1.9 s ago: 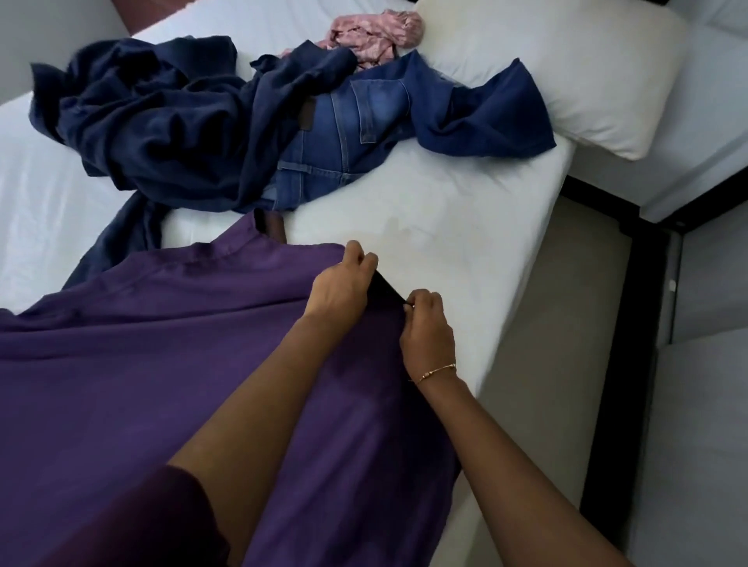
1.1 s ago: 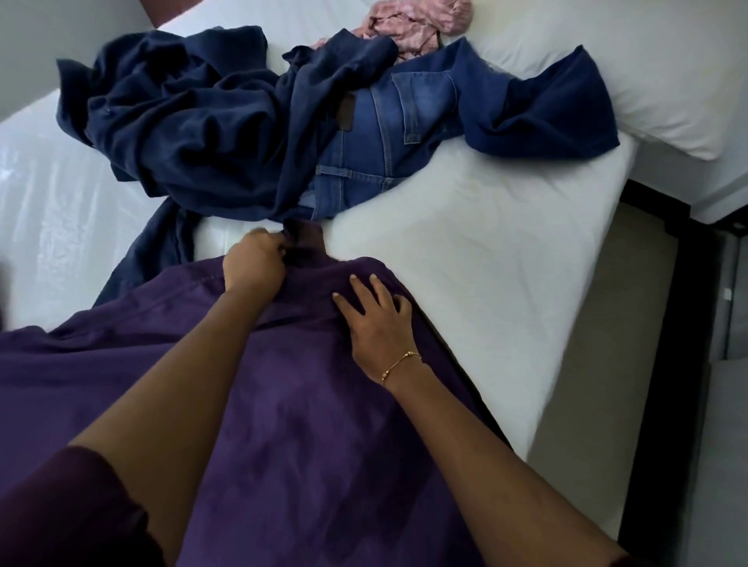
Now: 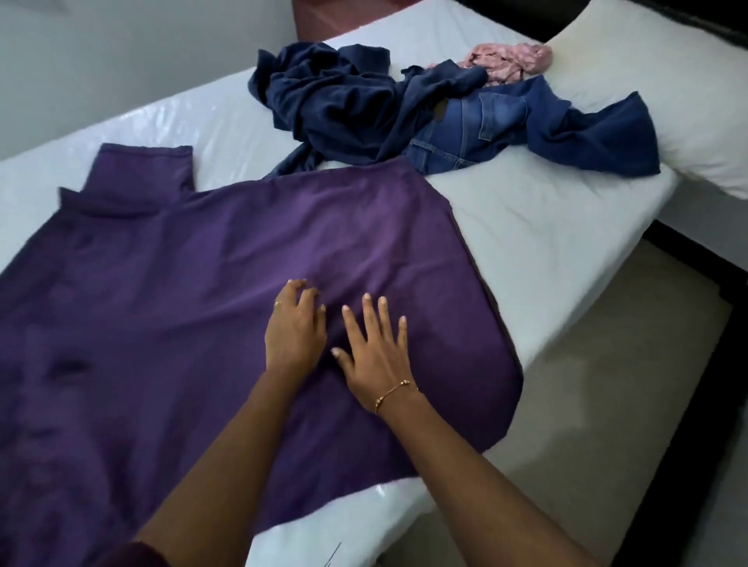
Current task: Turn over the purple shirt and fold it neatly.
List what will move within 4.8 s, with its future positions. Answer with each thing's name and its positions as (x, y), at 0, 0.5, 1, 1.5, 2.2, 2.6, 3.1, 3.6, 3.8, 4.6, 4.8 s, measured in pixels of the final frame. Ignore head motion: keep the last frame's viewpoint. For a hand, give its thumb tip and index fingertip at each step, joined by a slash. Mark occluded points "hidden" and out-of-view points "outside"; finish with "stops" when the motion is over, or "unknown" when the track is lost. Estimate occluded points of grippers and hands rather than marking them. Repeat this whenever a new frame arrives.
purple short-sleeved shirt: (199, 327) (247, 380) (199, 395) (155, 425) (101, 514) (28, 554) (185, 361) (192, 358) (200, 363) (225, 352) (230, 351)
left hand: (316, 311)/(311, 301) outside outside outside outside outside (77, 367)/(97, 365) (10, 463)/(12, 487) outside (223, 454)/(192, 445) (208, 434)/(193, 436)
right hand: (335, 344)/(349, 311) outside/(173, 556) outside outside/(191, 563) outside outside (201, 392)/(196, 396) (61, 447)/(116, 388) (94, 432)/(139, 378) (359, 420)/(374, 405) (449, 427)/(486, 418)

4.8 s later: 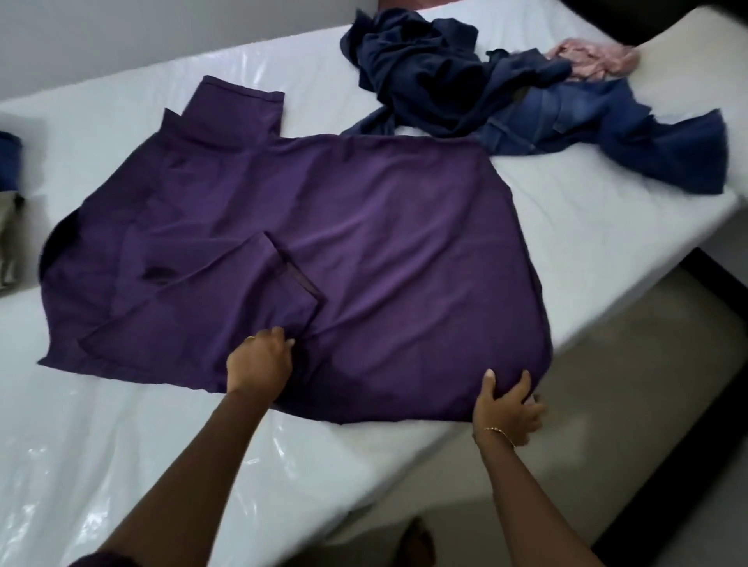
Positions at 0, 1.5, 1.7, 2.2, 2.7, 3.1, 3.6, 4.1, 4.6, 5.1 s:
purple short-sleeved shirt: (316, 269) (312, 241) (313, 242) (321, 246) (314, 248) (322, 252) (324, 242) (287, 235) (274, 239) (282, 242)
left hand: (290, 332)/(274, 333) (390, 315)/(374, 310) (365, 301)/(353, 312) (403, 311)/(384, 313) (398, 333)/(376, 308) (321, 322)/(296, 310) (129, 338)/(121, 348) (78, 313)/(77, 343) (105, 314)/(93, 309) (114, 298)/(115, 286)
right hand: (490, 374)/(522, 375) (540, 348)/(557, 338) (549, 352)/(556, 344) (516, 351)/(520, 327) (508, 310)/(512, 301) (433, 312)/(438, 301) (257, 248)/(267, 238) (244, 211)/(246, 198) (193, 235)/(204, 221) (196, 243)/(212, 228)

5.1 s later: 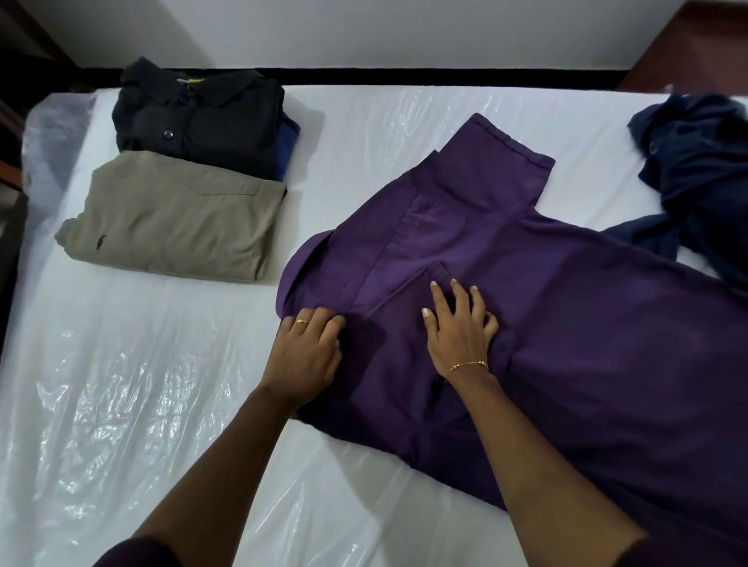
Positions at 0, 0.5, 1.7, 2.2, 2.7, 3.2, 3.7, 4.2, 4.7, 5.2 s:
purple short-sleeved shirt: (532, 357) (508, 349) (522, 346) (521, 373) (505, 370) (536, 379) (532, 387) (516, 371) (527, 388) (560, 392)
left hand: (341, 337)/(343, 320) (439, 280)/(431, 279) (464, 225)/(455, 228) (403, 269)/(404, 251) (407, 258)/(405, 281) (379, 310)/(397, 298) (389, 329)/(376, 293) (422, 351)/(418, 334) (533, 325)/(538, 321) (522, 299)/(518, 297)
right hand: (427, 305)/(437, 285) (493, 255)/(501, 233) (507, 245)/(491, 250) (527, 310)/(512, 321) (478, 305)/(476, 277) (470, 358)/(479, 343) (432, 404)/(427, 389) (523, 378)/(514, 382) (704, 353)/(698, 337) outside

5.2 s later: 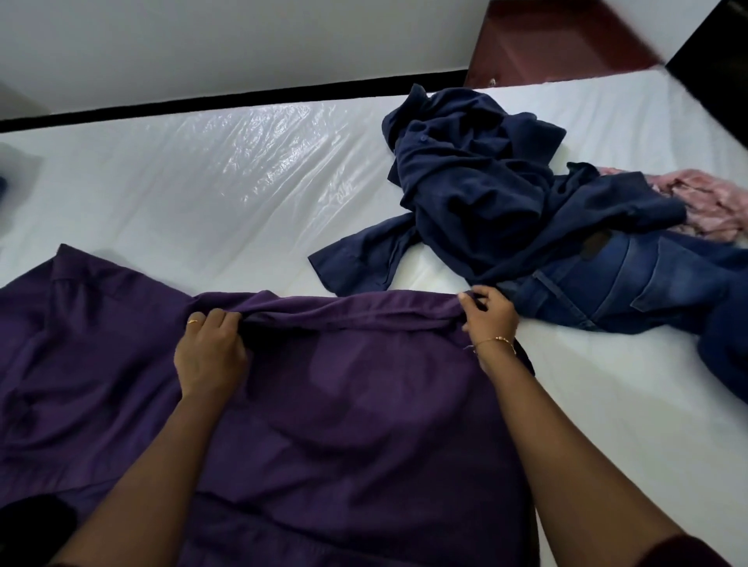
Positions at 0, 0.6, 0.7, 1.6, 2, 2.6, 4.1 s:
purple short-sleeved shirt: (245, 433) (231, 437) (221, 443) (201, 449) (205, 451) (208, 463) (233, 421)
left hand: (220, 333)/(226, 330) (212, 364)/(230, 335) (211, 374)/(231, 345) (199, 385)/(199, 383) (189, 406)/(184, 409) (372, 421)/(366, 401) (474, 390)/(454, 372)
right hand: (470, 290)/(470, 287) (499, 384)/(510, 382) (476, 388)/(501, 391) (490, 484)/(512, 476) (496, 505)/(515, 497) (487, 388)/(503, 410) (567, 433)/(564, 441)

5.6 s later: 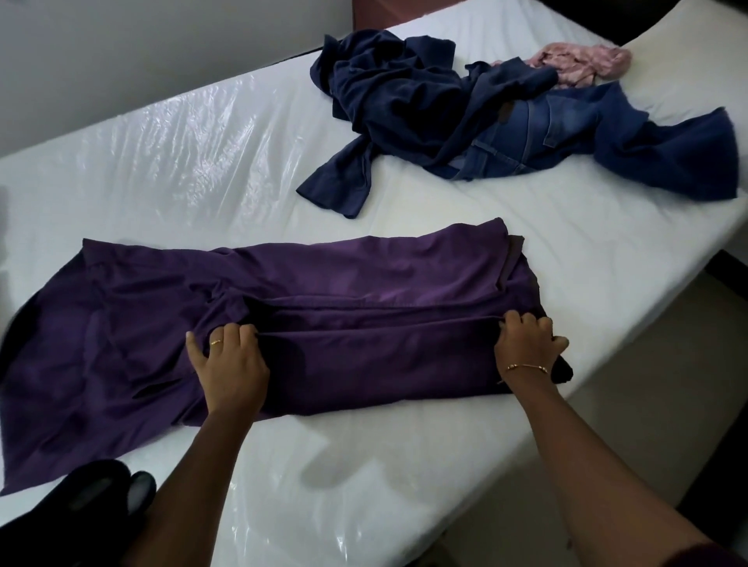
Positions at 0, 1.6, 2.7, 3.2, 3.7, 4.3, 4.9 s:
purple short-sleeved shirt: (263, 333) (285, 321) (287, 303) (281, 306) (290, 320) (269, 337) (255, 338)
left hand: (239, 342)/(242, 343) (149, 379)/(130, 373) (78, 325)/(94, 321) (80, 356)/(71, 384) (32, 421)/(12, 451) (88, 395)/(87, 429) (48, 378)/(68, 370)
right hand: (512, 331)/(514, 332) (223, 411)/(211, 388) unknown

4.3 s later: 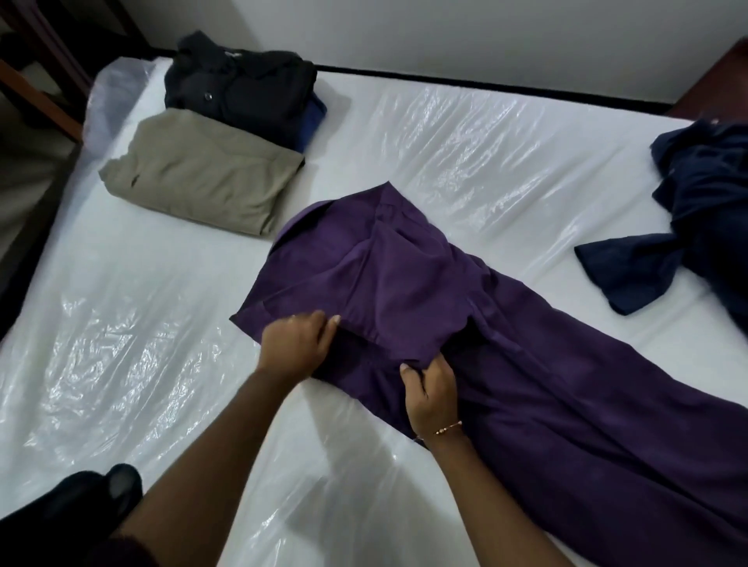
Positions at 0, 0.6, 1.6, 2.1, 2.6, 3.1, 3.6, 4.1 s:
purple short-sleeved shirt: (508, 386) (495, 377) (491, 380) (483, 387) (481, 377) (502, 361) (510, 372) (486, 357)
left hand: (337, 315)/(314, 336) (323, 283)/(329, 282) (310, 351)/(298, 324) (453, 390)/(420, 354) (674, 501)/(658, 450) outside/(727, 508) (661, 397)/(659, 412) (629, 370)/(611, 346)
right hand: (399, 360)/(394, 353) (389, 353)/(378, 340) (409, 393)/(421, 391) (529, 443)/(536, 441) (721, 543)/(719, 550) outside (622, 426)/(639, 387) (615, 471)/(616, 465)

